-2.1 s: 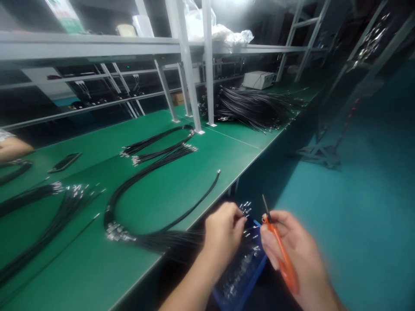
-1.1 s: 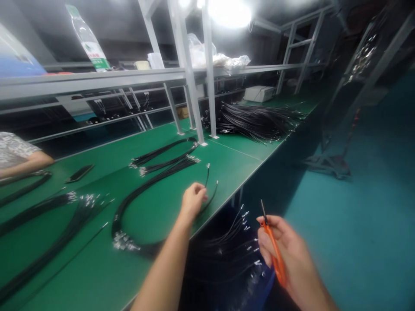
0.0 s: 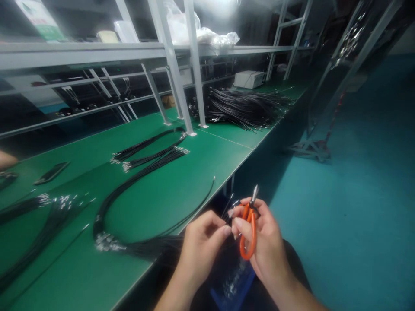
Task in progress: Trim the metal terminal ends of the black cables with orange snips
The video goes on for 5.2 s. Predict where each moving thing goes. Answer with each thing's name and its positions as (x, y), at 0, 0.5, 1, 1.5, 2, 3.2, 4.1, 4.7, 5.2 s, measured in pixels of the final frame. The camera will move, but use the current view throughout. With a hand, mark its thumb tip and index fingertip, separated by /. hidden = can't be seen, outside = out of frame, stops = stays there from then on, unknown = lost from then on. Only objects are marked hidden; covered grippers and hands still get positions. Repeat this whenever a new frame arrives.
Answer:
orange snips: (248, 226) (245, 227) (236, 233) (236, 229) (230, 225) (229, 233) (230, 234) (237, 250) (232, 260)
single black cable: (228, 225) (224, 227) (212, 228) (206, 227) (209, 227) (198, 230) (201, 230) (196, 223) (206, 223)
left hand: (229, 227)/(225, 235) (226, 232)/(224, 240) (218, 224)/(217, 231) (211, 222)/(211, 224) (212, 226)/(212, 225) (212, 225)/(209, 223) (208, 229)/(211, 224) (207, 221)/(205, 223) (211, 225)/(210, 226)
right hand: (234, 218)/(244, 205) (230, 217)/(238, 208) (221, 225)/(228, 213) (223, 221)/(230, 211) (219, 215)/(227, 205) (212, 222)/(221, 211) (213, 221)/(223, 212) (220, 241)/(228, 219) (209, 244)/(217, 244)

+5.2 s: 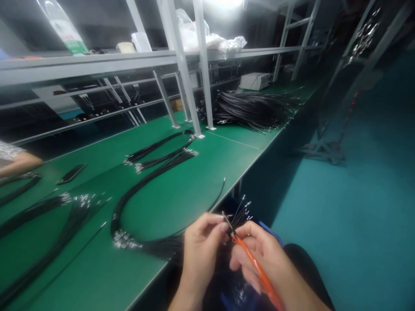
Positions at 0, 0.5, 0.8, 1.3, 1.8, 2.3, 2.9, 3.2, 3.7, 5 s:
orange snips: (252, 259) (251, 258) (259, 260) (254, 261) (256, 266) (271, 239) (269, 224) (270, 230) (254, 235) (249, 226)
single black cable: (211, 207) (211, 207) (211, 207) (211, 207) (211, 207) (216, 194) (249, 222) (248, 228) (239, 223) (229, 225)
left hand: (227, 224)/(226, 225) (230, 223)/(229, 224) (230, 223)/(229, 223) (229, 225)/(229, 227) (229, 222)/(231, 224) (224, 188)/(223, 189) (248, 224)/(247, 231) (248, 230)/(250, 238) (241, 222)/(238, 226) (230, 226)/(232, 226)
right hand: (228, 242)/(234, 242) (228, 240)/(235, 242) (236, 242)/(240, 248) (231, 249)/(237, 248) (240, 261)/(244, 253) (251, 225)/(254, 218) (252, 213)/(259, 200) (251, 215)/(259, 206) (238, 222)/(248, 213) (235, 216)/(241, 206)

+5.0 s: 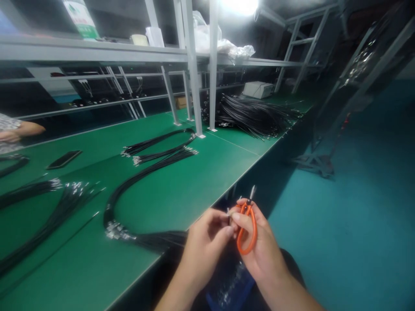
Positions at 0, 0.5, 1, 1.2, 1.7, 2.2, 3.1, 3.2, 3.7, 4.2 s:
orange snips: (246, 224) (246, 221) (246, 223) (248, 226) (247, 234) (249, 235) (241, 239) (243, 237) (253, 264) (250, 263)
single black cable: (229, 220) (225, 221) (226, 224) (225, 223) (226, 223) (225, 224) (225, 226) (225, 225) (221, 216) (225, 220)
left hand: (228, 223)/(230, 223) (230, 226)/(227, 232) (231, 227)/(227, 234) (229, 226)/(224, 232) (229, 225)/(225, 228) (213, 217)/(216, 212) (230, 231)/(228, 238) (228, 228)/(226, 234) (221, 219)/(225, 219) (226, 222)/(228, 226)
right hand: (234, 213)/(240, 205) (230, 211)/(237, 202) (229, 214)/(234, 203) (234, 212)/(241, 202) (228, 221)/(235, 212) (230, 219)/(238, 213) (229, 227)/(234, 218) (233, 228)/(238, 217) (231, 255)/(235, 246) (226, 242)/(233, 241)

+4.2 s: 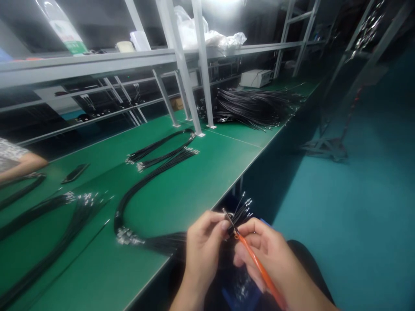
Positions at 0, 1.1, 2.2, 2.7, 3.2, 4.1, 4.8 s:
orange snips: (255, 261) (261, 262) (263, 262) (269, 237) (301, 215) (335, 215) (230, 223)
bundle of black cables: (124, 236) (124, 236) (124, 236) (124, 236) (127, 234) (139, 244) (175, 266)
single black cable: (226, 219) (230, 216) (232, 215) (238, 218) hidden hidden hidden
left hand: (227, 221)/(230, 224) (231, 219)/(233, 220) (232, 219)/(235, 220) (234, 223)/(236, 228) (219, 241)/(225, 215) (205, 236)/(207, 239) unknown
right hand: (229, 241)/(237, 239) (237, 252)/(243, 249) (240, 249)/(249, 244) (247, 224)/(257, 213) (281, 205)/(288, 197) (318, 203)/(323, 192) (226, 209)/(214, 224)

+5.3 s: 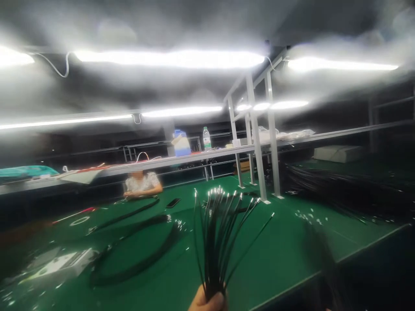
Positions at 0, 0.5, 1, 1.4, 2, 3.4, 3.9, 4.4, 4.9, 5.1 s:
orange snips: outside outside (289, 309) outside outside outside outside outside outside outside
bundle of black cables: (237, 305) (224, 299) (204, 253) (186, 248) (198, 246) (198, 247) (187, 254) (190, 246) (199, 240) (197, 241)

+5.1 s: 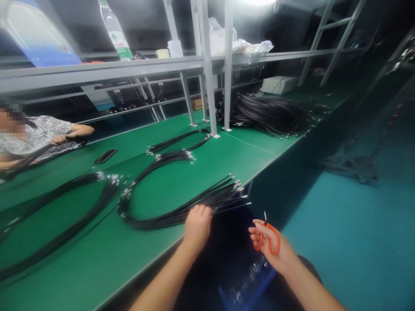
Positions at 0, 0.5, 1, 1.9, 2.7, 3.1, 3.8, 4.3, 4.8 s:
orange snips: (268, 237) (263, 228) (243, 213) (250, 213) (262, 216) (260, 208) (281, 236) (281, 235) (268, 235)
bundle of black cables: (124, 203) (128, 203) (129, 202) (130, 202) (133, 199) stops
single black cable: hidden hidden hidden hidden (209, 232) (205, 234) (204, 246) (202, 250) (198, 243)
left hand: (209, 214)/(212, 217) (215, 211)/(215, 210) (200, 201)/(199, 204) (216, 203)/(215, 202) (254, 217)/(257, 218) (247, 221)/(252, 222) (252, 231)/(256, 234) (252, 232)/(257, 235) (247, 220)/(247, 226)
right hand: (255, 223)/(256, 221) (251, 214)/(253, 214) (237, 199)/(238, 203) (242, 199)/(240, 199) (251, 200)/(249, 200) (257, 197)/(257, 197) (261, 219)/(269, 211) (260, 220)/(267, 214) (249, 220)/(257, 215)

